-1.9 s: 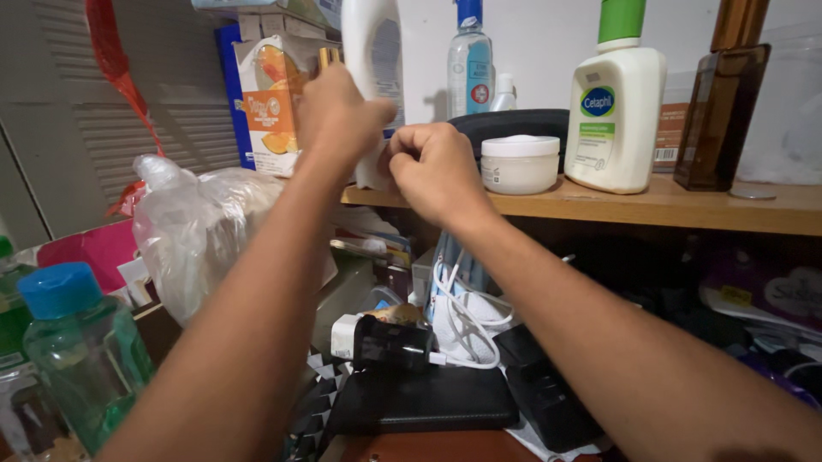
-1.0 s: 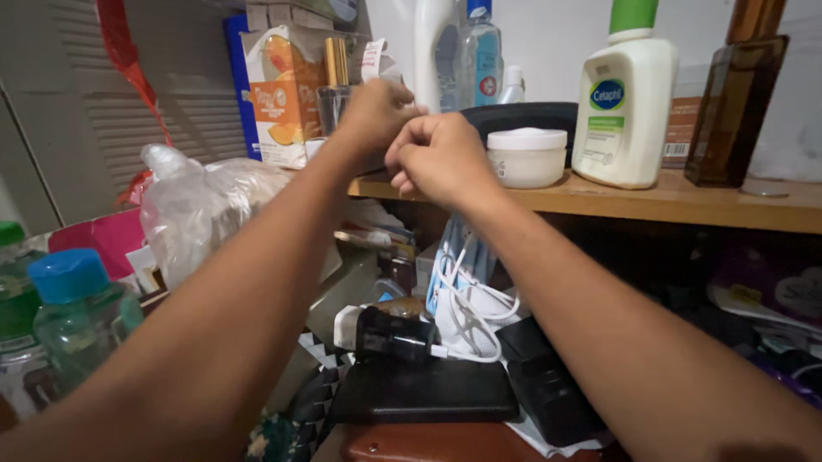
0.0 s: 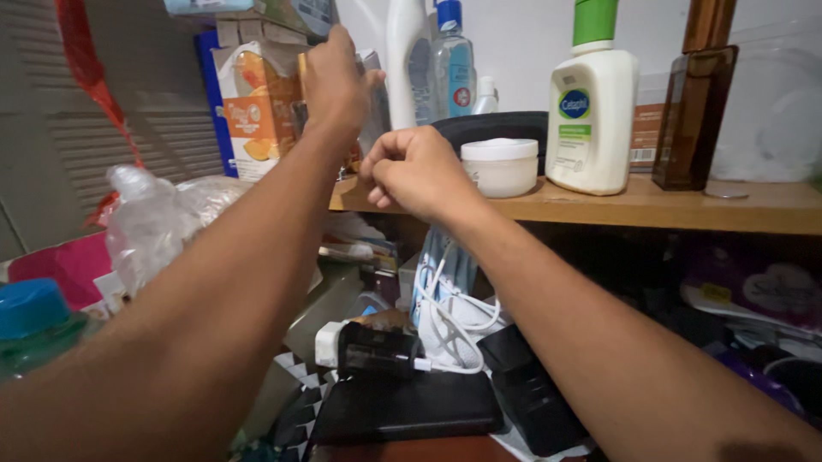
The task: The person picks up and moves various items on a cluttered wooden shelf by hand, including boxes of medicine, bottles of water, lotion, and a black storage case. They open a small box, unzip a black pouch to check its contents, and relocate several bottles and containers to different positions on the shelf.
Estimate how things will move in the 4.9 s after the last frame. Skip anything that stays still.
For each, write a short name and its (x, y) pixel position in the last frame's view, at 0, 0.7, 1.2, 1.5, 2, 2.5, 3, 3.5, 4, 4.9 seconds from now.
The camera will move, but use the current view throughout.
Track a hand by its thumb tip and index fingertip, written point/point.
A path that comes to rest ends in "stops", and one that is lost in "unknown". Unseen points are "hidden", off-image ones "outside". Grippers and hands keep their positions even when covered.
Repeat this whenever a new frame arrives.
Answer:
tall white lotion bottle with blue cap: (410, 74) (410, 74) (393, 80) (389, 73) (383, 37) (386, 50) stops
small white medicine box: (372, 96) (370, 77) hidden hidden hidden hidden hidden hidden hidden hidden
clear bottle with blue cap and label: (453, 73) (453, 73) (453, 73) (453, 73) (453, 73) (439, 68) (427, 76) (433, 77) (434, 72) (416, 59)
Cetaphil bottle with green cap: (592, 119) (592, 119) (592, 119) (592, 119) (592, 119) (592, 119) (592, 119) (592, 119) (592, 119) (583, 88)
left hand: (382, 76)/(350, 53) (400, 122)/(380, 109) (378, 112)/(363, 100) (375, 106)/(362, 98) (443, 79)/(404, 61) (427, 94)/(406, 81) (435, 109)/(403, 80) (438, 114)/(403, 99) (433, 81)/(402, 79) (465, 115)/(434, 122)
right hand: (380, 170)/(367, 177) (384, 155)/(389, 127) (384, 161)/(380, 142) (385, 160)/(379, 145) (394, 151)/(387, 131) (393, 154)/(389, 125) (406, 176)/(399, 150) (405, 173)/(398, 152) (407, 171)/(400, 152) (545, 146)/(558, 100)

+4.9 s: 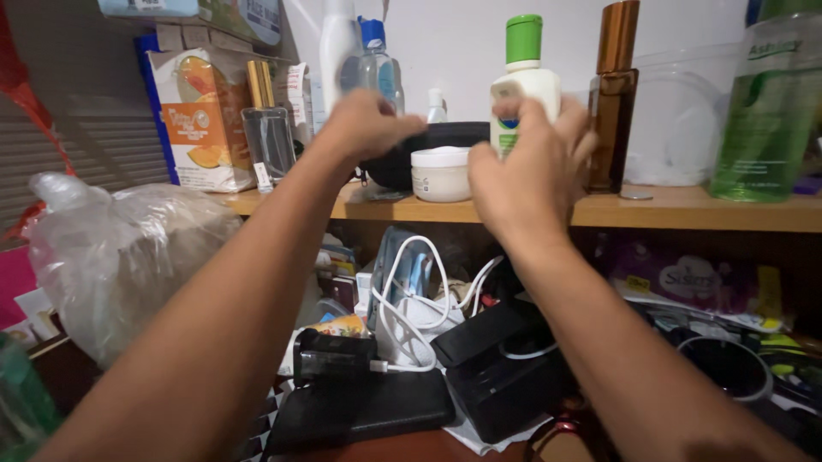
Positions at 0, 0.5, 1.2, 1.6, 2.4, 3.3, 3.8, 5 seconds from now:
Cetaphil bottle with green cap: (525, 103) (539, 40) (307, 78) (312, 118) (368, 99) (388, 111) (389, 111) (402, 100)
black zippered case with clip: (417, 148) (417, 148) (417, 148) (417, 148) (404, 176) (427, 156) (424, 157) (435, 155)
left hand: (421, 126)/(392, 131) (407, 112)/(393, 91) (345, 137)/(328, 122) (321, 140)/(309, 137) (371, 130)/(366, 128) (392, 140)/(353, 139) (394, 143)/(362, 144) (395, 142)/(376, 140)
right hand: (492, 155)/(503, 113) (526, 84)/outside (270, 118)/(291, 124) (365, 165)/(362, 147) (407, 153)/(386, 138) (423, 117)/(423, 119) (426, 120)/(424, 126) (430, 95)/(432, 95)

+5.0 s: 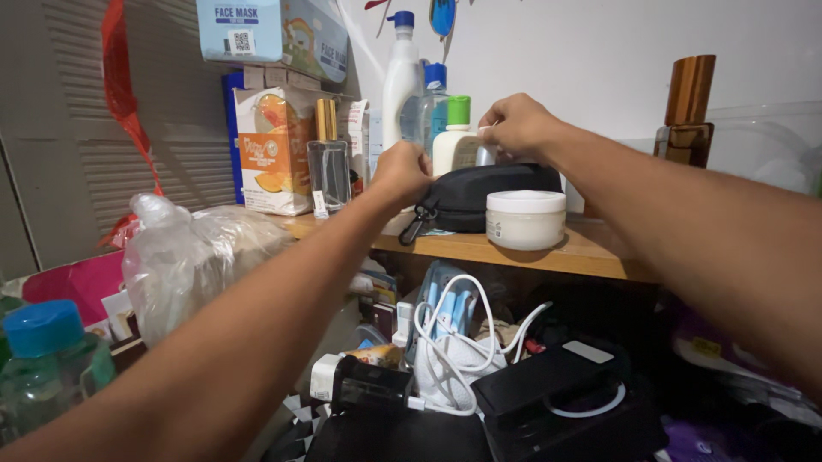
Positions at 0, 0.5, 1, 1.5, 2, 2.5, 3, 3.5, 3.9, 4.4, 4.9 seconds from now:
clear bottle with blue cap and label: (428, 122) (423, 118) (431, 138) stops
black zippered case with clip: (482, 195) (482, 195) (482, 195) (465, 212) (508, 215) stops
clear perfume bottle with gold cap: (329, 167) (329, 167) (329, 167) (329, 167) (329, 167) (329, 167) (357, 178) (350, 175) (351, 169) (358, 180) (358, 180)
amber perfume bottle with copper cap: (685, 136) (685, 136) (685, 136) (685, 136) (685, 136) (685, 136) (685, 136) (685, 136) (685, 136) (685, 136) (686, 159)
left hand: (443, 180)/(425, 178) (439, 181)/(431, 172) (417, 183)/(406, 190) (440, 256)/(427, 248) (372, 202)/(370, 197) (344, 193)/(349, 180) (352, 191)/(330, 177) (353, 192)/(324, 168) (363, 183)/(342, 166) (611, 173)/(612, 155) (700, 226)/(706, 195)
right hand: (481, 138)/(483, 137) (477, 151)/(486, 140) (486, 146)/(500, 112) (454, 198)/(458, 175) (464, 179)/(463, 153) (461, 196)/(456, 173) (451, 226)/(443, 211) (438, 236)/(433, 223) (446, 220)/(437, 210) (660, 153)/(656, 147) (802, 235)/(801, 197)

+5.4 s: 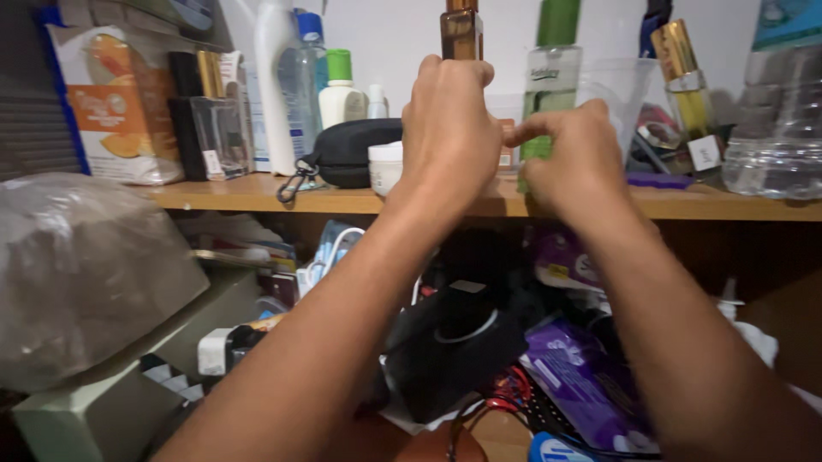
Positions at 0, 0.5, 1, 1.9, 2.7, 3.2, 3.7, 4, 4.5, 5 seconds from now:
amber perfume bottle with copper cap: (462, 41) (454, 44) (497, 64) (496, 49) (221, 8) (200, 88) (207, 108) (216, 112) (210, 70) (210, 70)
green Ashley pump bottle: (550, 103) (519, 120) stops
yellow perfume bottle with gold cap: (694, 109) (694, 109) (688, 84) (682, 67) outside (163, 43) (216, 82) (213, 103) (212, 107) (217, 112)
left hand: (494, 121)/(483, 73) (469, 114)/(477, 74) (511, 135)/(523, 91) (504, 128)/(524, 82) (261, 94)/(281, 58) (224, 138)/(236, 118) (224, 157)/(235, 142) (245, 162)/(220, 148) (234, 139)/(212, 137) (243, 131)/(227, 127)
right hand: (533, 172)/(518, 140) (585, 140)/(568, 122) (606, 152)/(642, 130) (637, 150)/(651, 120) (550, 3)/outside (269, 59)/(252, 47) (268, 107)/(253, 98) (252, 117)/(258, 105) (241, 148)/(245, 147) (252, 148)/(261, 155)

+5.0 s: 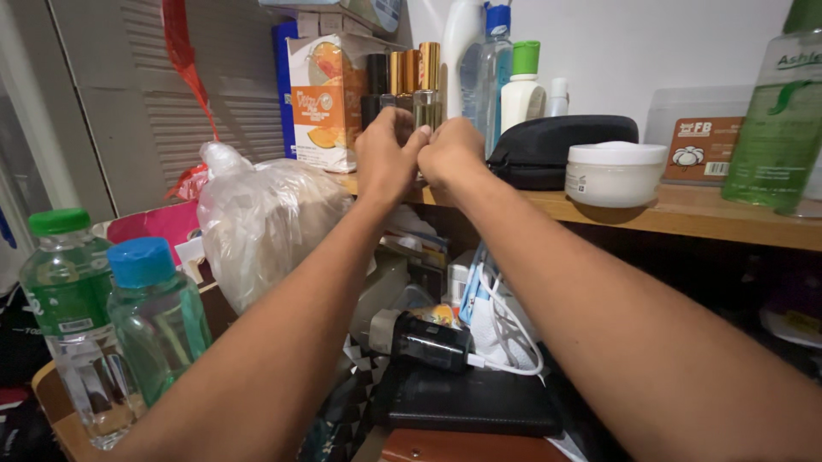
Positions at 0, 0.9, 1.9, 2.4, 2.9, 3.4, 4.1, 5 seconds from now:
tall white lotion bottle with blue cap: (464, 74) (471, 24) (467, 29) (474, 21) (476, 77) stops
yellow perfume bottle with gold cap: (428, 105) (444, 108) stops
left hand: (426, 126)/(411, 122) (464, 89)/(462, 61) (498, 107)/(476, 99) (492, 118)/(472, 102) (500, 87)/(506, 95) (505, 79)/(508, 81) (416, 114)/(415, 102) (430, 120)/(410, 134)
right hand: (427, 143)/(432, 150) (452, 116)/(431, 114) (433, 130)/(421, 132) (431, 137)/(422, 138) (428, 148)/(423, 148) (423, 155)/(419, 150) (404, 170)/(413, 156) (413, 173)/(413, 164)

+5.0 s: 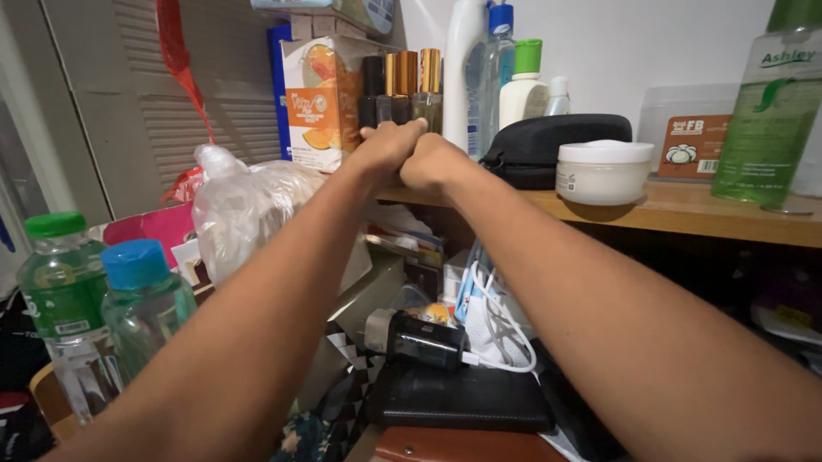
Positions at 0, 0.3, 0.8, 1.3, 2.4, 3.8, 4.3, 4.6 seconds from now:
black zippered case with clip: (552, 148) (552, 148) (552, 148) (552, 148) (552, 148) (552, 148) (552, 148) (583, 159)
round white cream jar: (602, 173) (602, 173) (602, 173) (602, 173) hidden (553, 129) (538, 135) (617, 162)
green Ashley pump bottle: (771, 119) (771, 119) (771, 119) (771, 119) (757, 87) (357, 116) (353, 114) (352, 128)
left hand: (422, 120)/(403, 135) (423, 98)/(413, 119) (422, 93)/(381, 123) (409, 97)/(405, 133) (681, 99)/(684, 75) (379, 147)/(342, 121) (368, 151)/(335, 111) (501, 117)/(483, 111)
right hand: (406, 174)/(406, 165) (399, 176)/(399, 167) (397, 173)/(400, 162) (406, 176)/(410, 155) (724, 147)/outside (539, 146)/(591, 104) (519, 154)/(564, 113) (601, 175)/(653, 133)

